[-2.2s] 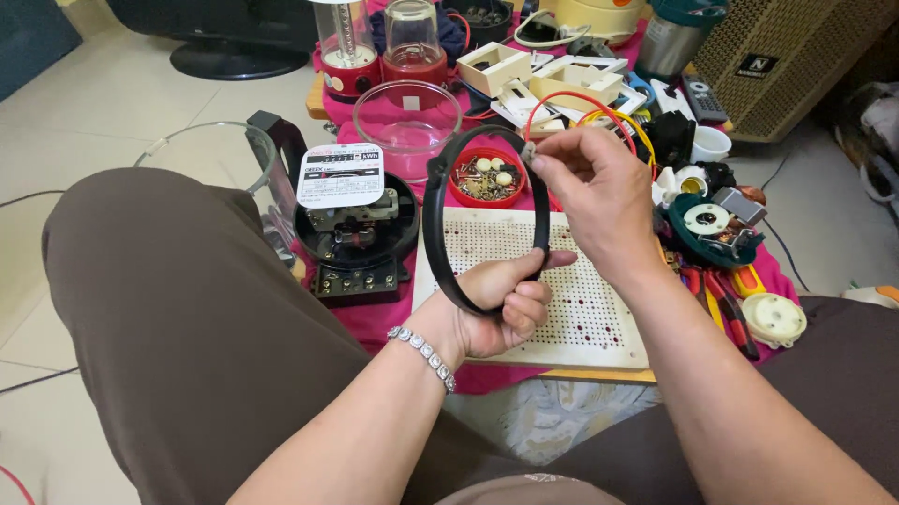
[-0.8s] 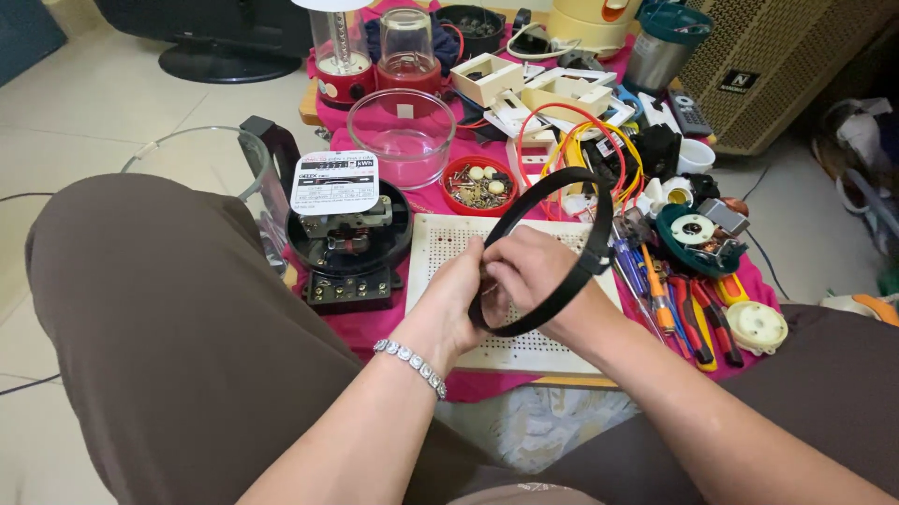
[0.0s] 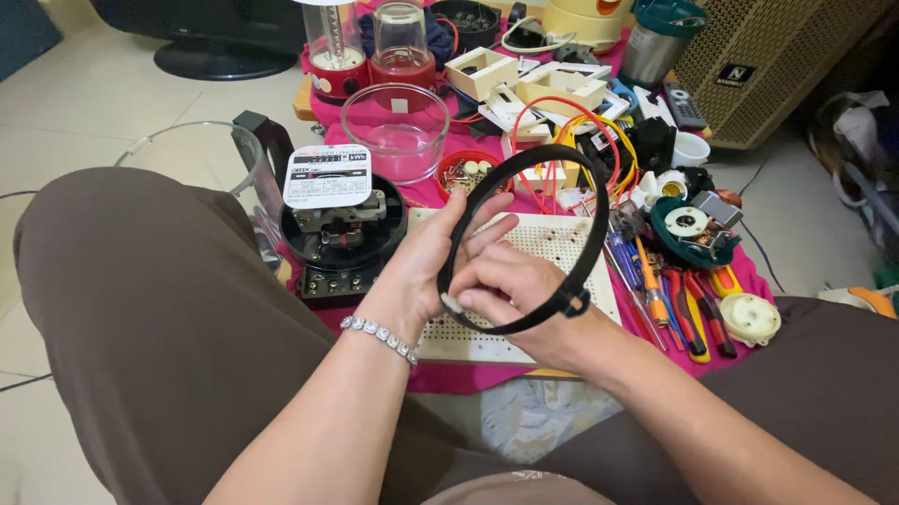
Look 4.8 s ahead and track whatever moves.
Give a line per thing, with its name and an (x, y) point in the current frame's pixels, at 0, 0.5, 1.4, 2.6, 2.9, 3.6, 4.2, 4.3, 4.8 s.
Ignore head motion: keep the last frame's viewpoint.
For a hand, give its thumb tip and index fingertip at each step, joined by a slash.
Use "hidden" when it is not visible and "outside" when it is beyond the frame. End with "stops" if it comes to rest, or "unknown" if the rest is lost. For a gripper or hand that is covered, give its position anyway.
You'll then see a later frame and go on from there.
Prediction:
black plastic ring: (524, 240) (543, 257) (508, 240) (501, 266) (499, 273) (507, 287) (512, 285) (514, 284) (523, 237)
small crumpled grey wipe: (451, 302) (451, 283) (626, 234) (532, 232) (510, 231) (510, 242) (514, 232) (533, 244) (563, 222)
left hand: (452, 183)/(492, 193) (474, 177)/(497, 183) (439, 168)/(456, 172) (473, 191)/(478, 184) (456, 201)/(474, 242) (457, 218)/(469, 244) (461, 217)/(472, 233) (469, 204)/(480, 233) (509, 187)/(503, 152)
right hand: (461, 296)/(454, 296) (454, 278)/(451, 275) (640, 229)/(631, 226) (494, 197)/(501, 199) (517, 233)/(527, 228) (518, 240)/(526, 239) (520, 232)/(524, 229) (539, 246)/(546, 238) (570, 224)/(574, 218)

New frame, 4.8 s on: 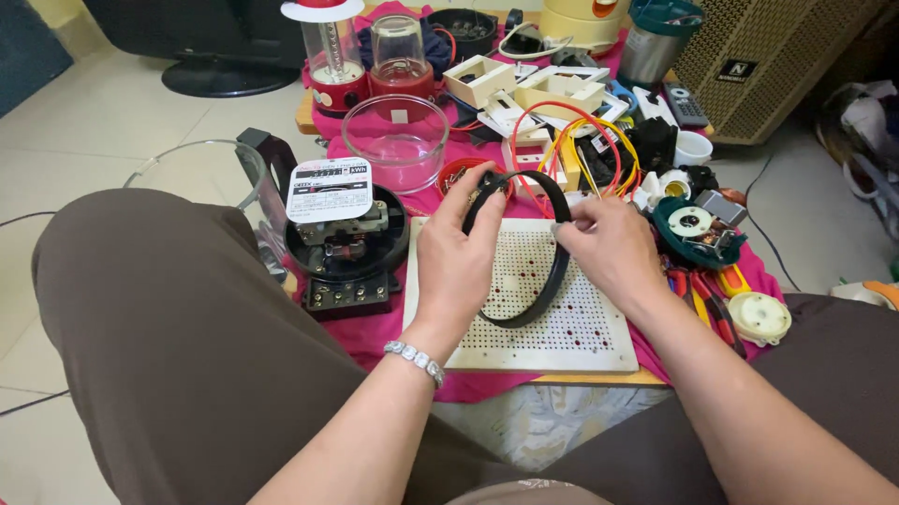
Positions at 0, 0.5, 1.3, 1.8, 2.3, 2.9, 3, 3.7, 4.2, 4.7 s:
black plastic ring: (517, 248) (494, 277) (514, 319) stops
small crumpled grey wipe: (558, 229) (549, 247) (541, 265) (553, 265) (556, 268) (556, 269) (557, 268) (562, 266) stops
left hand: (499, 201)/(493, 166) (453, 217)/(457, 213) (525, 256)/(525, 241) (513, 250)/(521, 237) (510, 252)/(522, 246) (506, 251)/(526, 250) (504, 251)/(526, 252) (509, 254)/(524, 247) (510, 256)/(523, 247) (507, 258)/(514, 254)
right hand: (565, 231)/(569, 224) (550, 253)/(555, 233) (546, 255)/(533, 262) (556, 252)/(540, 254) (565, 258)/(543, 261) (565, 258)/(543, 260) (565, 259)/(545, 261) (570, 257)/(550, 258) stops

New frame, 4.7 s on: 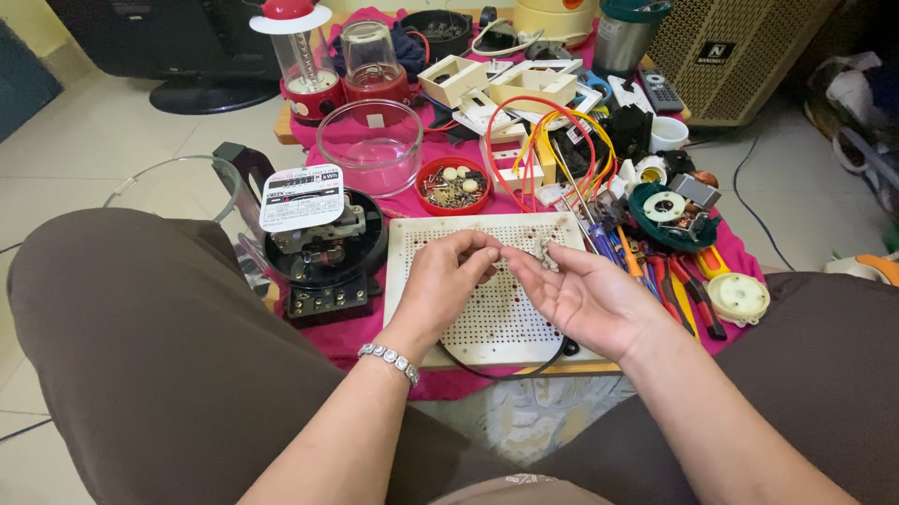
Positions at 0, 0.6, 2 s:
right hand: (554, 245)/(536, 250) (549, 249)/(533, 257) (558, 237)/(564, 245)

